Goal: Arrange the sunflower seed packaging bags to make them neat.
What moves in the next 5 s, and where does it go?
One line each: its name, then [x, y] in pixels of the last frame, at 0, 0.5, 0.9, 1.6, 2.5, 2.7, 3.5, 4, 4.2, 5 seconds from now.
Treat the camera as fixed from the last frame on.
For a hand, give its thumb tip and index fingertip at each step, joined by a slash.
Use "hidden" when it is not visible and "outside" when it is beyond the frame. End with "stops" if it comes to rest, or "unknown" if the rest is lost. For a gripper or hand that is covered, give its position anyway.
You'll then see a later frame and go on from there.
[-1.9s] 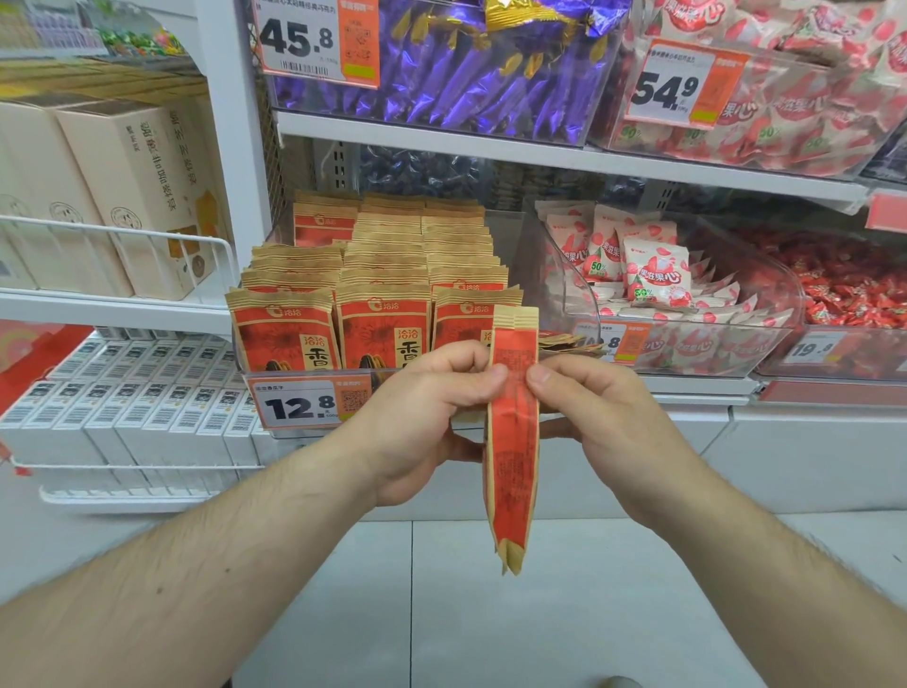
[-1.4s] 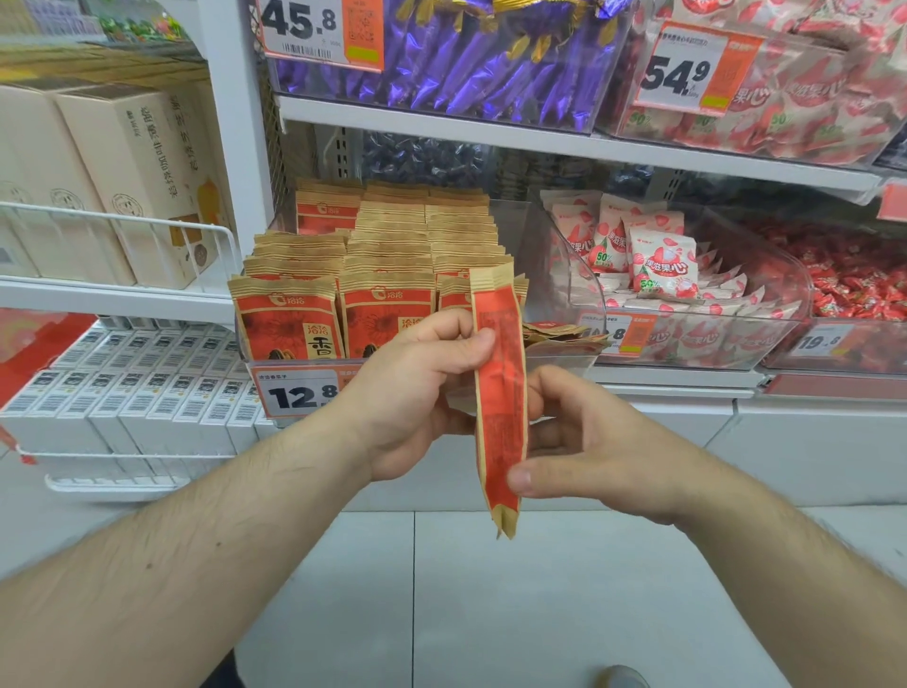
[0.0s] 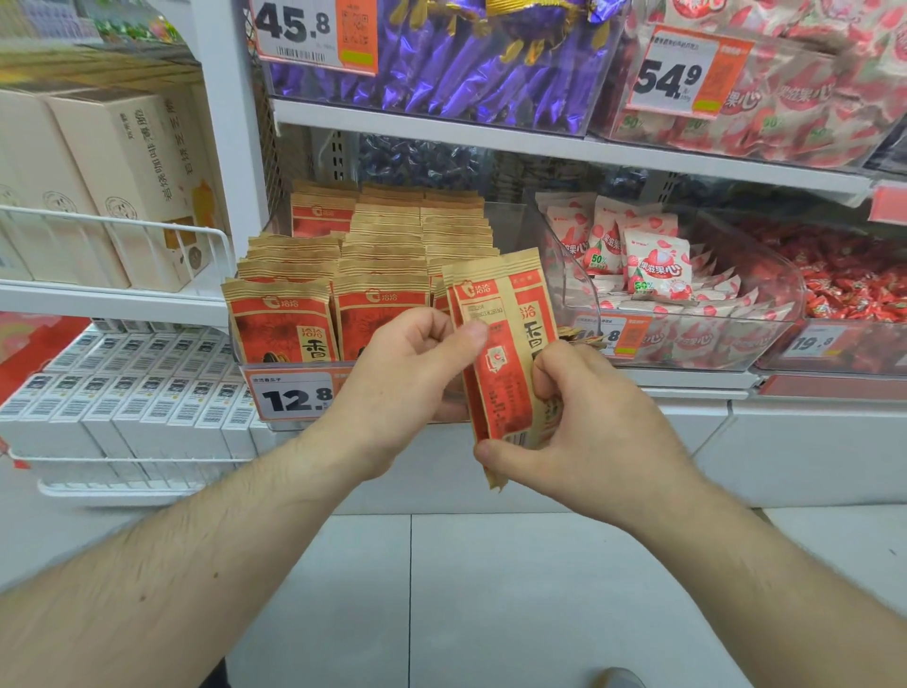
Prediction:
red and tan sunflower seed bag: [505, 362] [510, 374] [529, 404] [513, 387] [497, 360] [494, 354] [488, 357] [486, 381] [495, 404] [516, 450]
left hand: [478, 328]/[472, 349] [473, 361]/[463, 361] [487, 383]/[477, 383] [476, 361]/[464, 365] [456, 331]/[443, 342] [453, 331]/[441, 340] [458, 326]/[453, 337] [490, 346]/[456, 335] [501, 384]/[477, 347] [518, 417]/[508, 409]
right hand: [476, 457]/[545, 402] [510, 352]/[562, 351] [595, 320]/[562, 354] [565, 340]/[542, 354] [550, 370]/[532, 349] [550, 389]/[533, 343] [501, 456]/[494, 333] [491, 461]/[476, 353] [518, 401]/[506, 359] [532, 386]/[518, 369]

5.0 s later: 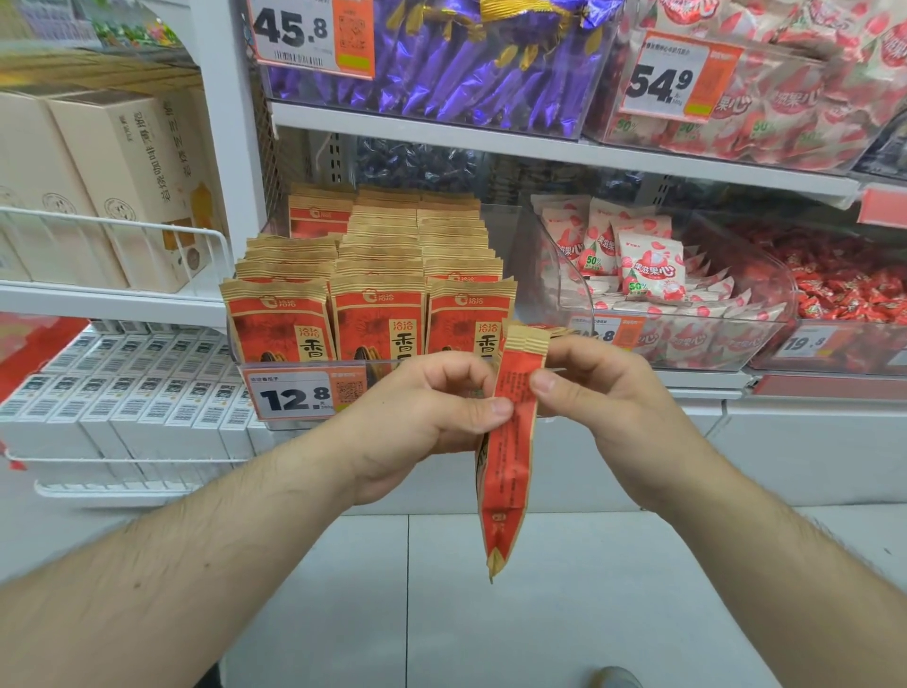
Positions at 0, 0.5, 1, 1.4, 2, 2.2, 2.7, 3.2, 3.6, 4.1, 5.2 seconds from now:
red and tan sunflower seed bag: [510, 447] [504, 442] [503, 441] [478, 386] [475, 387] [472, 387] [489, 344] [491, 370] [519, 425] [505, 391] [527, 360]
left hand: [511, 415]/[502, 407] [505, 405]/[496, 400] [509, 404]/[494, 398] [480, 345]/[482, 325] [469, 341]/[481, 331] [470, 338]/[480, 333] [444, 318]/[442, 330] [454, 344]/[444, 349] [489, 389]/[473, 390] [465, 352]/[450, 359] [468, 372]/[463, 376]
right hand: [525, 384]/[512, 367] [523, 405]/[506, 368] [519, 430]/[503, 368] [498, 498]/[481, 365] [514, 496]/[484, 366] [512, 491]/[483, 361] [483, 461]/[509, 317] [499, 393]/[545, 305] [584, 326]/[568, 350] [545, 349]/[533, 353] [546, 357]/[539, 331]

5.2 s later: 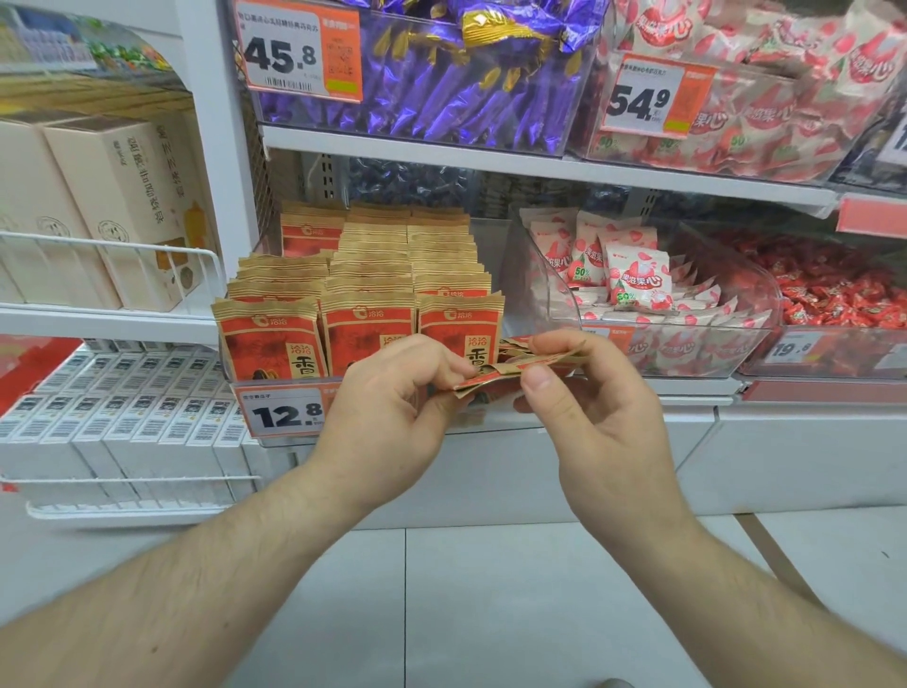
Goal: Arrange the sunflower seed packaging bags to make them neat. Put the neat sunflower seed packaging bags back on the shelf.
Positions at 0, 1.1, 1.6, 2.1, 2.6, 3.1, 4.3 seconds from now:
red and tan sunflower seed bag: [513, 373] [484, 394] [402, 116] [297, 164] [303, 243] [313, 244] [302, 246]
red and tan sunflower seed bag: [312, 236] [312, 236] [312, 236] [312, 236] hidden hidden [425, 281]
left hand: [457, 385]/[452, 390] [455, 378]/[445, 364] [259, 265]/[237, 231] [261, 277]/[256, 246] [268, 281]/[253, 248] [267, 282]/[252, 245] [253, 277]/[253, 248]
right hand: [529, 371]/[524, 345] [529, 356]/[507, 350] [458, 92]/[440, 91] [326, 124]/[309, 123] [299, 206]/[300, 203] [319, 221]/[322, 221] [466, 149]/[430, 152]

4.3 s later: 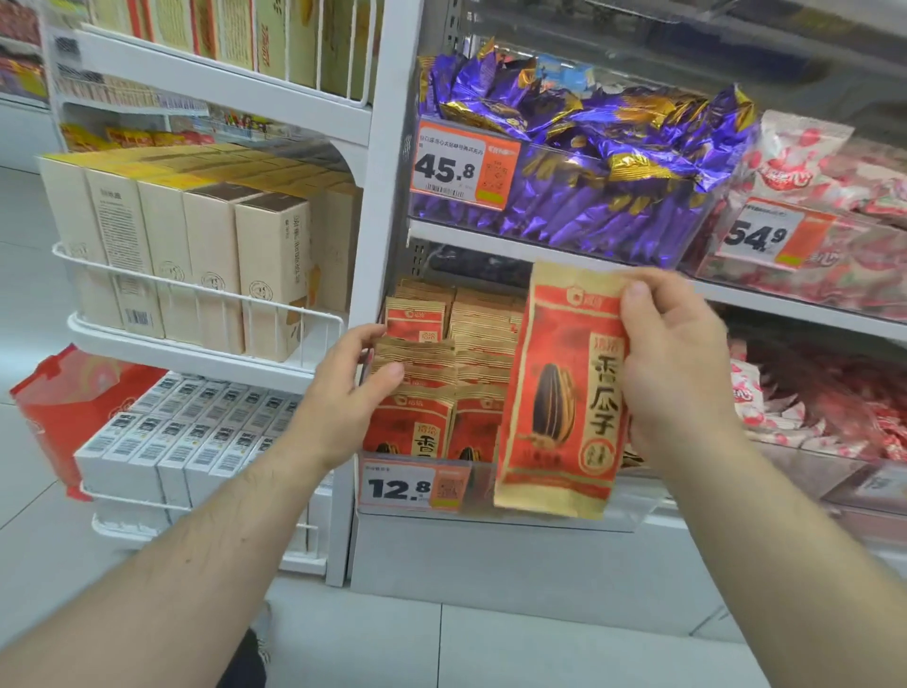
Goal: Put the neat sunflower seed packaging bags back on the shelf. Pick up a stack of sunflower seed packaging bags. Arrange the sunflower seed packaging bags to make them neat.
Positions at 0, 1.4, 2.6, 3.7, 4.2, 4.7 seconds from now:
red and tan sunflower seed bag: [567, 390] [627, 510] [592, 452] [611, 540] [603, 532] [599, 535]
left hand: [406, 363]/[396, 329] [600, 529]/[605, 502] [565, 459]/[567, 438] [631, 568]/[606, 509] [622, 511]/[619, 495] [617, 519]/[616, 505]
right hand: [630, 282]/[604, 286] [679, 436]/[646, 440] [637, 531]/[631, 440] [643, 487]/[638, 495] [636, 461]/[630, 483] [629, 465]/[629, 488]

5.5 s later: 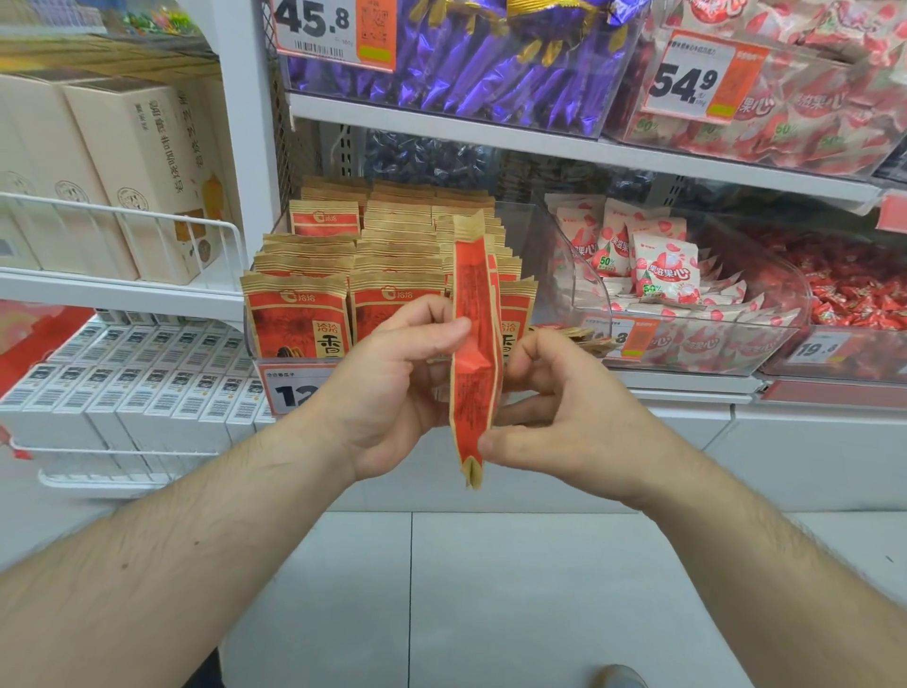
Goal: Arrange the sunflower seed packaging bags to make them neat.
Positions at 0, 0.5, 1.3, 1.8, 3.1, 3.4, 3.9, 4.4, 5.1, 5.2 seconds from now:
red and tan sunflower seed bag: [475, 352] [471, 345] [492, 297] [519, 366] [489, 325] [482, 315] [478, 311] [480, 349] [501, 407] [502, 408]
left hand: [473, 331]/[477, 312] [461, 320]/[480, 293] [485, 329]/[449, 324] [483, 368]/[468, 366] [447, 318]/[434, 328] [438, 312]/[429, 320] [437, 310]/[442, 311] [487, 326]/[457, 325] [506, 392]/[493, 377] [502, 386]/[491, 378]
right hand: [479, 456]/[510, 388] [478, 437]/[524, 408] [470, 405]/[556, 390] [569, 302]/[576, 321] [535, 335]/[530, 318] [535, 364]/[524, 324] [524, 411]/[512, 311] [479, 455]/[456, 303] [529, 334]/[501, 360] [527, 336]/[502, 361]

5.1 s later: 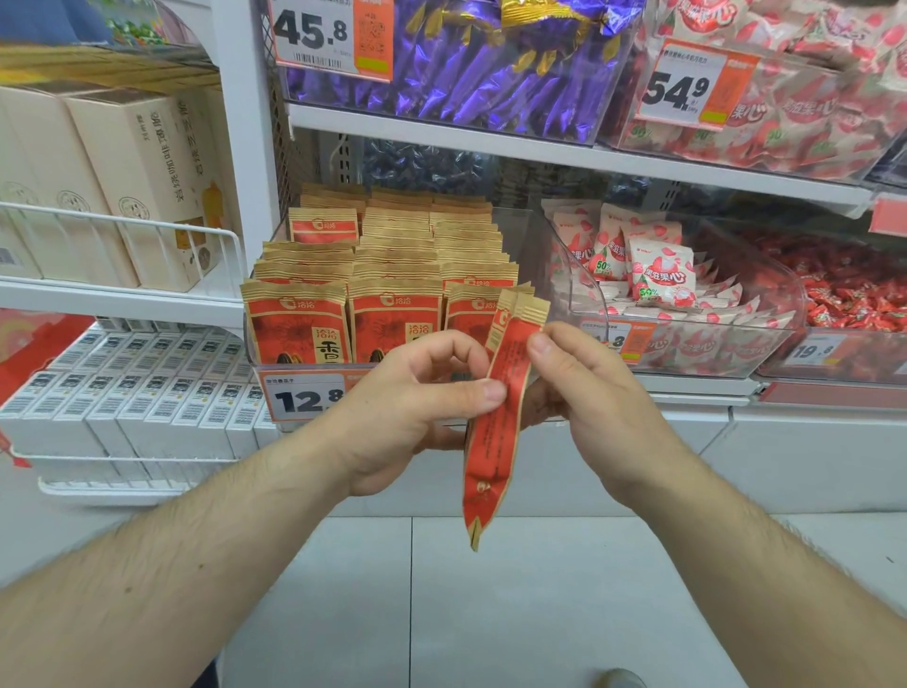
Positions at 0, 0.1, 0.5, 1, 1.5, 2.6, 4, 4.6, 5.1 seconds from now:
red and tan sunflower seed bag: [499, 411] [499, 412] [490, 408] [473, 391] [462, 373] [475, 327] [505, 362] [502, 316] [379, 105]
left hand: [503, 396]/[490, 382] [500, 390]/[488, 383] [488, 371]/[481, 381] [482, 356]/[472, 359] [460, 337]/[458, 340] [460, 345]/[439, 330] [456, 376]/[450, 371] [434, 337]/[416, 290] [299, 266]/[283, 218]
right hand: [526, 339]/[498, 365] [523, 341]/[499, 366] [494, 362]/[504, 371] [480, 446]/[485, 365] [474, 481]/[466, 353] [464, 435]/[515, 306] [541, 337]/[516, 325] [555, 313]/[538, 317] [426, 112]/[405, 108]

